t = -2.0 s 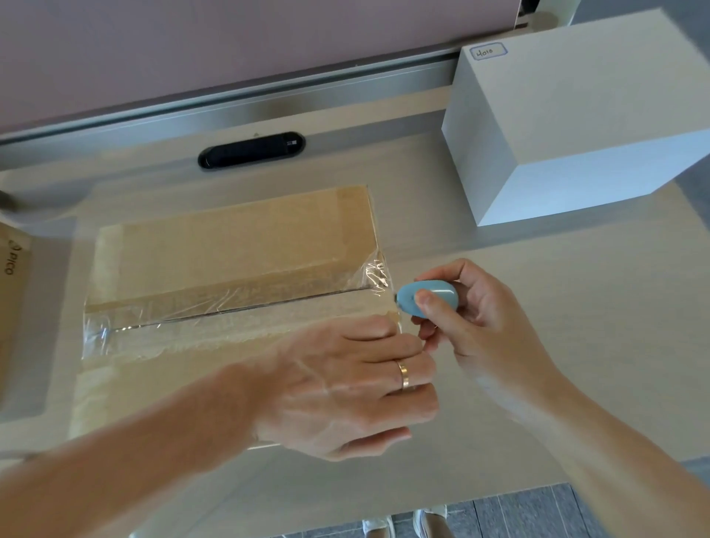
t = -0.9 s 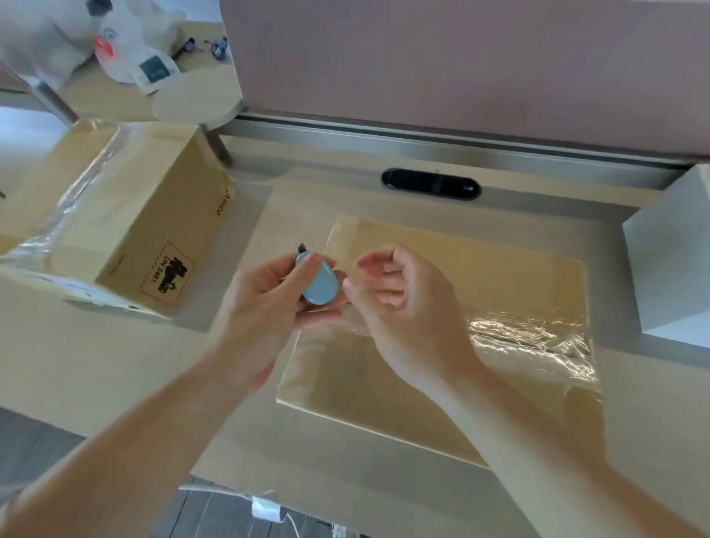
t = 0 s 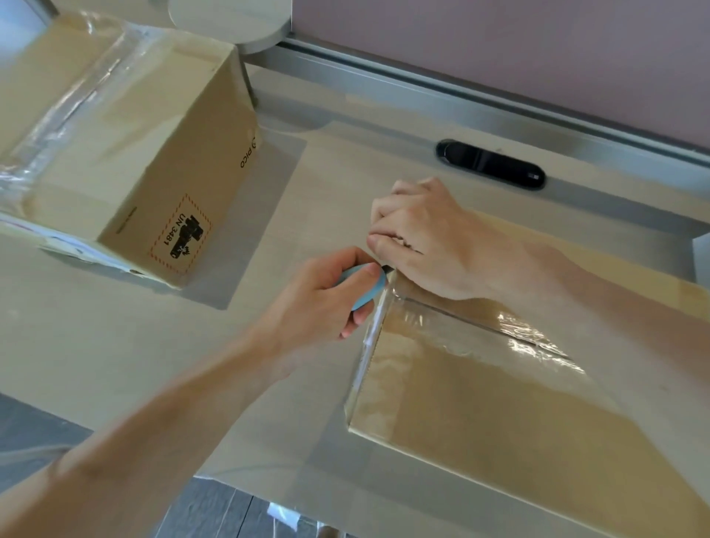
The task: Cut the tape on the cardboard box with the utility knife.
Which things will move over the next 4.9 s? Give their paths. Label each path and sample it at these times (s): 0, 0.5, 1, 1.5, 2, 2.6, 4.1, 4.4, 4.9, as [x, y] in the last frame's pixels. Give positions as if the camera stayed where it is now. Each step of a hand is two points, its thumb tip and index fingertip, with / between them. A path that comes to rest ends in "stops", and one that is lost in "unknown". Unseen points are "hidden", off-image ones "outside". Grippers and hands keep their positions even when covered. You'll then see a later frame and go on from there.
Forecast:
small blue utility knife: [363, 285] [369, 281] [367, 286] [367, 293] [359, 315] [364, 302] [362, 305] [361, 308] [365, 311]
left hand: [370, 268]/[377, 290] [381, 268]/[382, 288] [383, 275]/[372, 296] [378, 282]/[366, 310] [374, 302]/[361, 336] [375, 293]/[356, 323] [377, 293]/[363, 326] [376, 297]/[358, 328] [379, 297]/[367, 329]
right hand: [370, 228]/[396, 264] [356, 216]/[399, 250] [355, 214]/[404, 252] [357, 209]/[407, 250] [359, 206]/[413, 246] [358, 209]/[411, 248] [359, 209]/[413, 248] [357, 211]/[410, 250] [361, 206]/[418, 244]

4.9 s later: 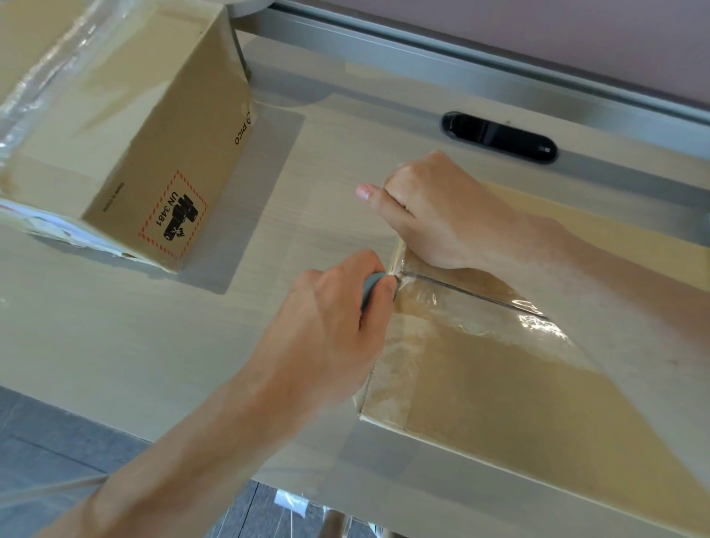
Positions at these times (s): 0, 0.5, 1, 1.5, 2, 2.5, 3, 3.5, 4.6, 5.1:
small blue utility knife: [374, 288] [376, 267] [363, 302] [373, 266] [448, 244] outside outside outside hidden hidden
brown cardboard box: [539, 338] [541, 339] [542, 339] [559, 342] [550, 341] [561, 338] [566, 341] [573, 339] [599, 354] [616, 363]
left hand: [388, 273]/[376, 308] [388, 256]/[374, 287] [379, 284]/[367, 323] [372, 233]/[396, 268] [464, 230]/[459, 263] outside outside outside unknown
right hand: [367, 176]/[429, 215] [366, 178]/[423, 220] [365, 181]/[421, 220] outside outside outside outside outside outside outside

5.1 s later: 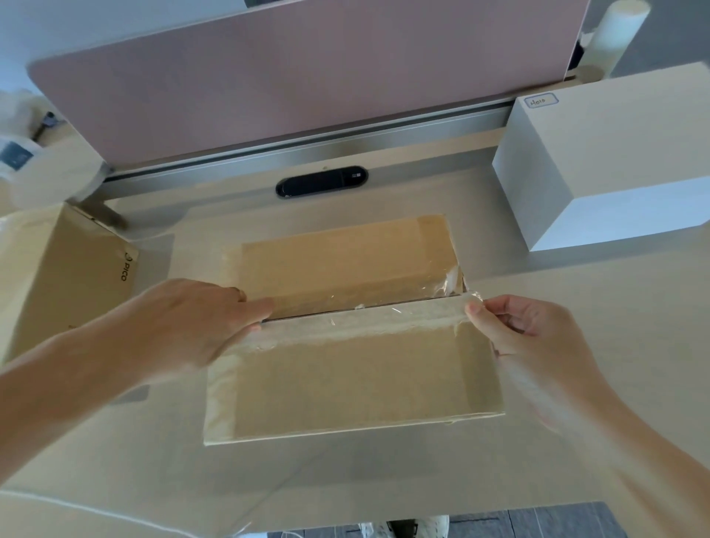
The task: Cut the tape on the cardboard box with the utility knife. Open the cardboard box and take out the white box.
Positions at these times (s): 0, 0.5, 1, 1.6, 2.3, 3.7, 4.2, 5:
small blue utility knife: hidden [238, 299] [476, 284] [582, 444] [573, 452] hidden [560, 450] [560, 450]
brown cardboard box: [348, 325] [347, 322] [336, 328] [360, 337] [367, 331] [335, 409] [344, 346] [341, 366]
right hand: [468, 300]/[462, 315] [465, 307]/[463, 318] [491, 320]/[449, 345] [571, 434]/[572, 443] [562, 433]/[589, 430] [359, 397]/[361, 333] [360, 231]/[369, 207] [384, 315]/[380, 313]

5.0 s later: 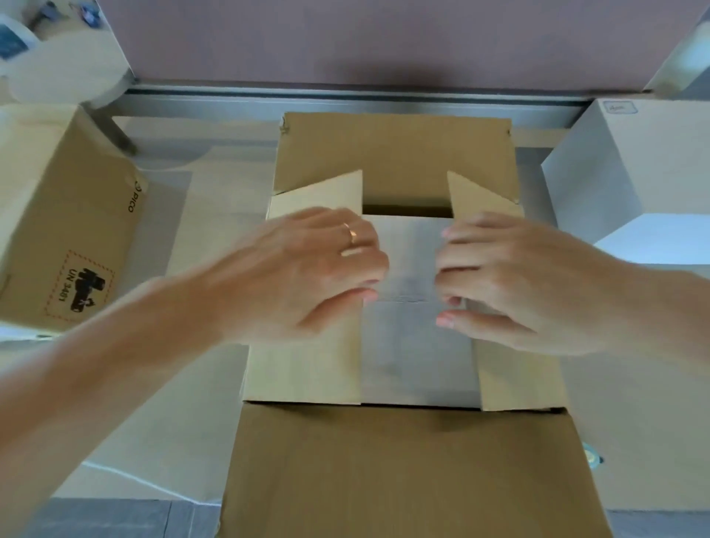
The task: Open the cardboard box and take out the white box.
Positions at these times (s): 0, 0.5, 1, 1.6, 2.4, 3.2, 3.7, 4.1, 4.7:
brown cardboard box: [405, 344] [406, 350] [401, 352] [420, 262] stops
white box with blue-bordered label: [413, 313] [413, 313] [413, 313] [406, 306] [507, 149] outside outside outside outside
right hand: [455, 297]/[449, 295] [518, 317]/[563, 338] [535, 294]/[536, 334] [482, 270]/[518, 310] [695, 90]/outside outside outside outside outside

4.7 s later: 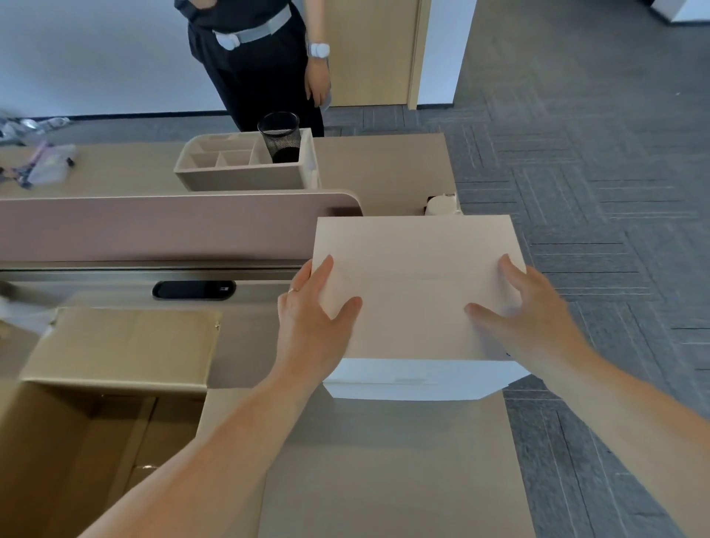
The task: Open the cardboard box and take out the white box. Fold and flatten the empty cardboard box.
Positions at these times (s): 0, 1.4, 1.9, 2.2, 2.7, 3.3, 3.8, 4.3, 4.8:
brown cardboard box: [117, 427] [114, 476] [56, 433] outside outside outside [62, 440] [99, 440] [90, 427]
white box with blue-bordered label: [419, 297] [438, 281] stops
left hand: [352, 295]/[325, 254] [0, 434]/outside outside outside outside outside outside [6, 522]/outside outside
right hand: [468, 303]/[505, 254] [199, 445]/[210, 453] [144, 409]/[161, 347] [8, 345]/[36, 325] [2, 468]/[41, 395] [12, 430]/[28, 371] [127, 492]/[145, 439] outside/[143, 497] [132, 457]/[230, 412]

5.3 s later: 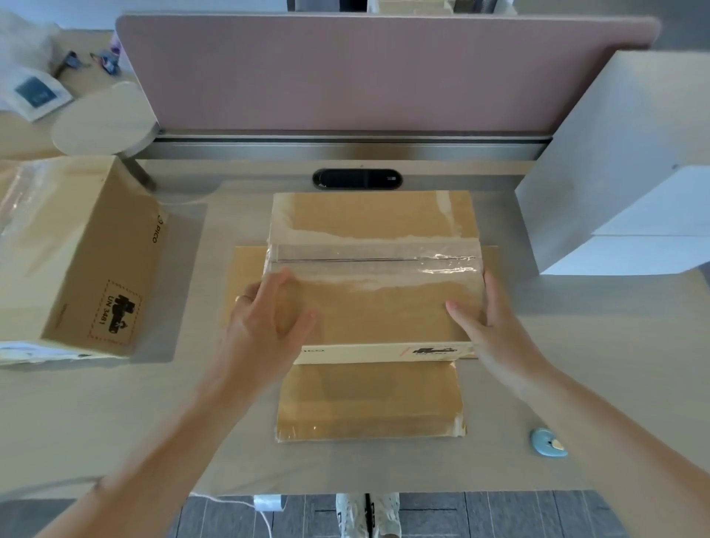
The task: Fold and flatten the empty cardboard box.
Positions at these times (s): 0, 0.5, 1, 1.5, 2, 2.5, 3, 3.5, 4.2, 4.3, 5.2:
small blue utility knife: [548, 443] [548, 443] [567, 446] [564, 433] [553, 310] [525, 256] [517, 253] [521, 251] [506, 249] [506, 248] [505, 253]
left hand: [314, 313]/[296, 274] [453, 296]/[435, 241] [456, 299]/[436, 243] [454, 298]/[436, 242] [455, 298]/[436, 242] [468, 235]/[480, 221] [495, 208]/[477, 214] [512, 207]/[478, 222] [510, 203]/[485, 217] [511, 202]/[485, 218] [512, 205]/[479, 222]
right hand: [445, 299]/[465, 265] [547, 409]/[571, 404] [540, 454]/[580, 432] [534, 429]/[545, 434] [561, 293]/[565, 301] [515, 263]/[534, 246] [515, 264]/[514, 241] [533, 238]/[503, 260] [510, 238]/[497, 255] [510, 238]/[498, 253] [504, 246]/[500, 267]

